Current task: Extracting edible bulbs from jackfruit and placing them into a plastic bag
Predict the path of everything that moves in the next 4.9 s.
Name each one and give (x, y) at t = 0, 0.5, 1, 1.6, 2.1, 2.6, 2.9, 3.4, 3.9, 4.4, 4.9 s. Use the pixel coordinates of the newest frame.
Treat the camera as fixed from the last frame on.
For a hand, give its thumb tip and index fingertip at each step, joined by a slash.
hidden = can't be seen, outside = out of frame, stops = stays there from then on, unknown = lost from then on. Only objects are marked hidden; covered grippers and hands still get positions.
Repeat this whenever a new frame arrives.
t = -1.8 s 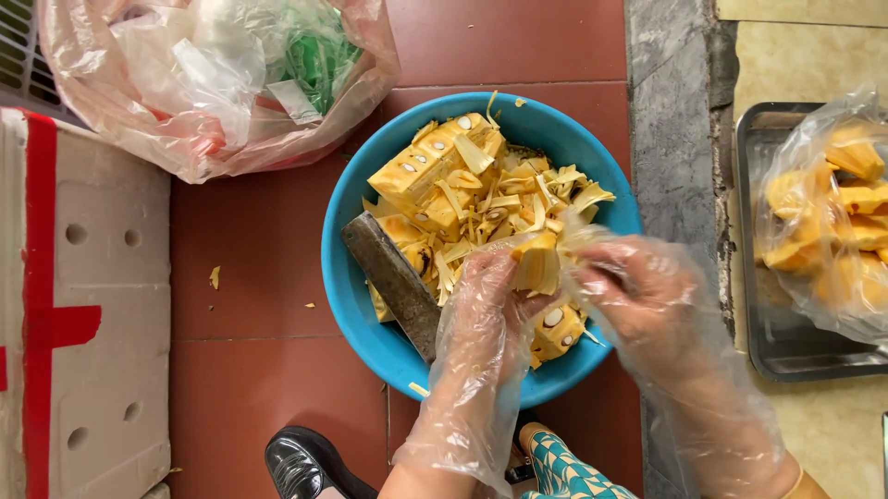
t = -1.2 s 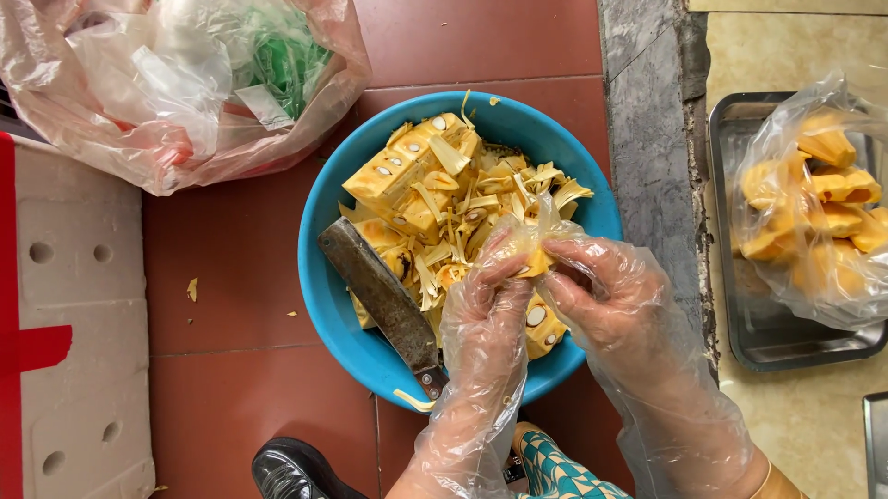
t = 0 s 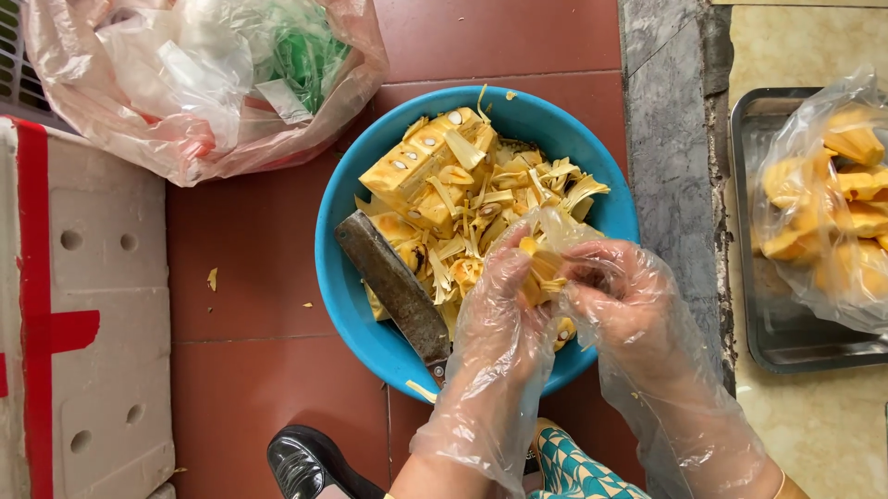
yellow jackfruit bulb: (540, 270) (529, 267) (513, 260) (531, 254) (538, 256) (529, 260) (485, 253) (510, 272) (527, 277) (534, 281) (534, 281)
left hand: (528, 260)/(520, 227) (501, 260)/(521, 229) (472, 241)/(493, 236) (513, 254)/(516, 219) (528, 261)/(523, 234) (516, 253)/(494, 230) (454, 236)/(478, 215) (472, 242)/(500, 236) (492, 246)/(509, 242) (500, 250)/(523, 253) (508, 297)/(516, 249)
right hand: (565, 295)/(572, 254) (570, 304)/(564, 289) (587, 269)/(576, 272) (552, 267)/(540, 265) (546, 266)/(543, 274) (552, 275)/(556, 287) (615, 269)/(611, 260) (553, 287)/(547, 248) (562, 290)/(553, 255) (574, 283)/(555, 267) (568, 289)/(554, 266)

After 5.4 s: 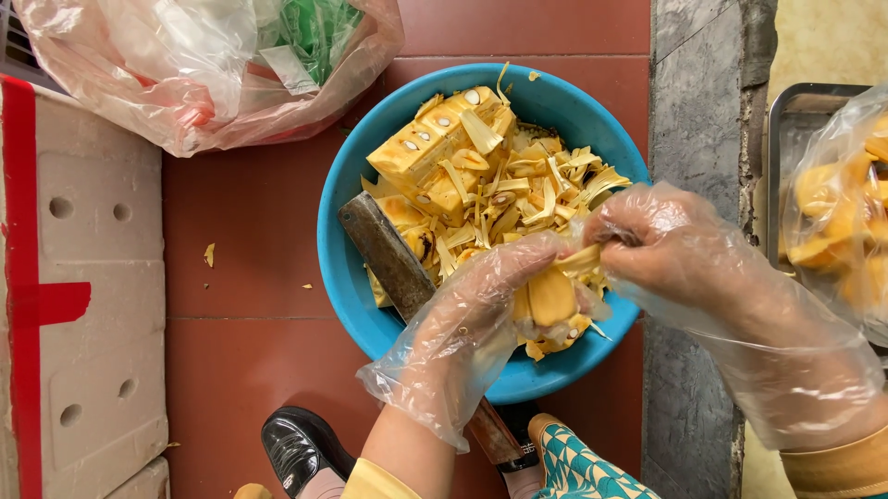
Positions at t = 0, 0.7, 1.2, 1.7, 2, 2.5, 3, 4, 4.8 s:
yellow jackfruit bulb: (551, 292) (552, 282) (541, 281) (524, 264) (549, 252) (533, 250) (546, 259) (551, 282) (531, 276)
left hand: (539, 248)/(576, 248) (540, 310)/(542, 188) (516, 275)/(516, 174) (491, 242)/(499, 187) (524, 247)/(510, 182) (552, 270)/(508, 180) (512, 250)/(510, 193) (573, 319)/(549, 207) (538, 311)/(494, 190)
right hand: (611, 253)/(596, 248) (578, 318)/(530, 266) (604, 293)/(597, 285) (616, 264)/(627, 262) (580, 268)/(583, 256) (581, 270)/(574, 264) (590, 248)/(620, 248) (593, 297)/(587, 281) (627, 287)/(627, 265)

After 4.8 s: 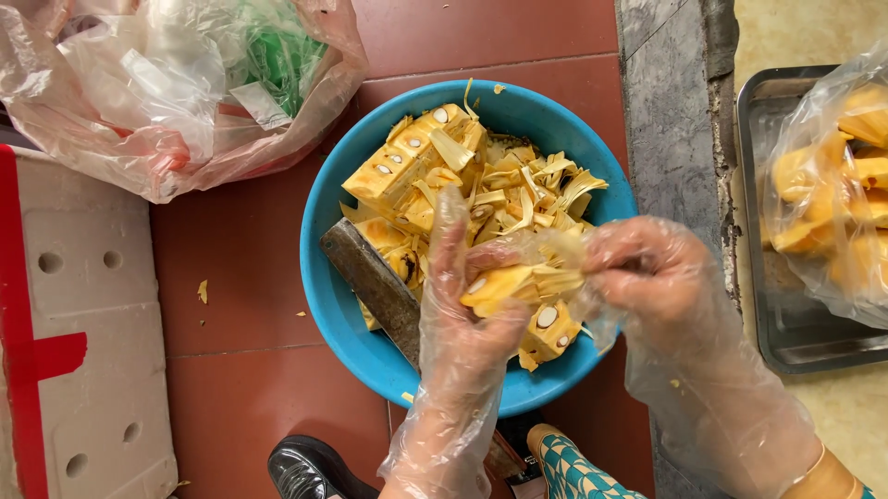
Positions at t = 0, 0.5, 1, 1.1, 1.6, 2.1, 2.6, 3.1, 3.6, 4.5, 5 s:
yellow jackfruit bulb: (502, 290) (492, 284) (508, 298) (507, 298) (509, 304) (515, 300) (506, 297) (516, 308) (496, 273) (518, 281) (517, 292)
left hand: (513, 325)/(458, 206) (482, 308)/(446, 204) (485, 300)/(477, 216) (485, 297)/(478, 216) (483, 285)/(506, 220) (492, 277)/(516, 233) (484, 266)/(513, 233) (494, 272)/(528, 242) (499, 321)/(465, 188) (524, 304)/(473, 194) (495, 308)/(480, 190)
right hand: (605, 290)/(602, 269) (581, 270)/(576, 271) (554, 300)/(524, 271) (551, 297)/(538, 283) (552, 303)/(541, 296) (556, 302)/(533, 286) (550, 312)/(536, 285) (568, 311)/(544, 309) (588, 270)/(561, 233) (551, 268)/(537, 261) (571, 286)/(537, 263)

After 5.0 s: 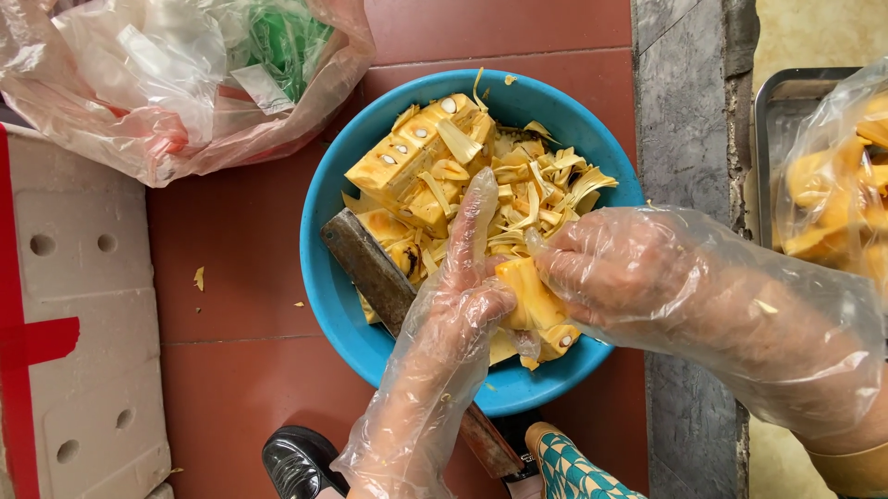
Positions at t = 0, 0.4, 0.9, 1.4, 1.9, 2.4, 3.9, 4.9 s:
yellow jackfruit bulb: (529, 294) (521, 308) (489, 242) (619, 266) outside hidden hidden hidden
jackfruit chunk with cut seeds: (554, 340) (554, 340) (554, 340) (554, 340) (554, 340) (554, 340) (534, 334) (539, 348)
left hand: (508, 309)/(493, 188) (490, 319)/(510, 193) (456, 269)/(451, 200) (546, 286)/(570, 237) (469, 239)/(476, 188) (309, 235)/(317, 199) (549, 348)/(546, 283) (536, 367)/(563, 294)
right hand: (582, 289)/(549, 265) (587, 246)/(565, 244) (583, 245)/(576, 207) (602, 301)/(615, 232) outside (596, 317)/(584, 253) (555, 289)/(527, 242) (581, 233)/(551, 226)

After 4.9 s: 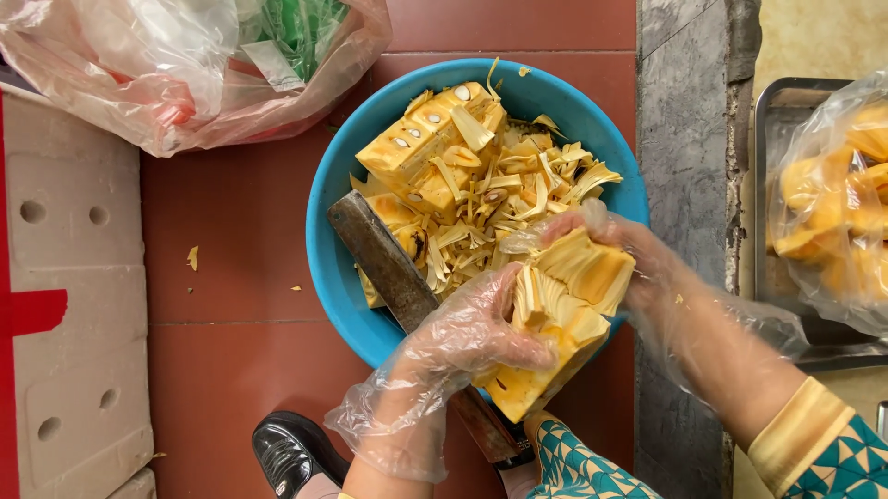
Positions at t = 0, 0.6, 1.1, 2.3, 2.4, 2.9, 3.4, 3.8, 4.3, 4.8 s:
jackfruit chunk with cut seeds: (544, 340) (526, 325) (537, 336) (537, 238) (537, 243) (534, 247) (523, 247) (524, 250) (468, 260) (497, 265)
fibrous jackfruit piece: (588, 269) (588, 229) hidden hidden hidden hidden hidden hidden hidden hidden
fibrous jackfruit segment: hidden hidden hidden hidden hidden hidden hidden hidden (639, 236) (521, 325)
left hand: (536, 361)/(564, 291) (520, 337)/(514, 233) (553, 362)/(518, 207) (527, 288)/(493, 200) (548, 279)/(497, 212) (548, 284)/(509, 218) (549, 273)/(500, 226) (512, 279)/(493, 229) (423, 268)/(464, 228) (501, 292)/(509, 222)
right hand: (582, 233)/(552, 225) (571, 255)/(575, 198) (547, 253)/(545, 258) (570, 254)/(591, 185) (568, 265)/(586, 194) (582, 265)/(582, 197) (558, 272)/(560, 208) (590, 272)/(567, 213) (701, 226)/(605, 203) (550, 300)/(555, 277)

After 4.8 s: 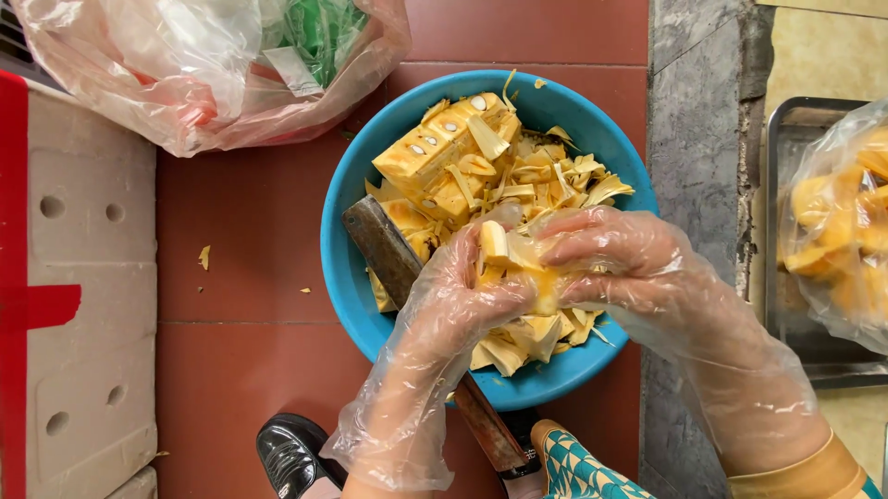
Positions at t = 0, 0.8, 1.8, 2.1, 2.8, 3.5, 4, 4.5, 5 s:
jackfruit chunk with cut seeds: (513, 266) (506, 248) (520, 253) (529, 253) (528, 284) (549, 290) (544, 280) (530, 263) (560, 251)
left hand: (513, 294)/(520, 226) (495, 251)/(478, 196) (529, 240)/(501, 220) (499, 249)/(494, 216) (451, 281)/(489, 251) (533, 298)/(517, 206) (530, 276)/(531, 212) (494, 247)/(507, 221) (543, 282)/(538, 216)
right hand: (561, 304)/(568, 280) (607, 251)/(608, 200) (548, 287)/(560, 248) (579, 268)/(582, 235) (572, 333)/(540, 231) (564, 336)/(549, 249) (573, 326)/(553, 214) (689, 237)/(700, 198) (607, 284)/(590, 217)

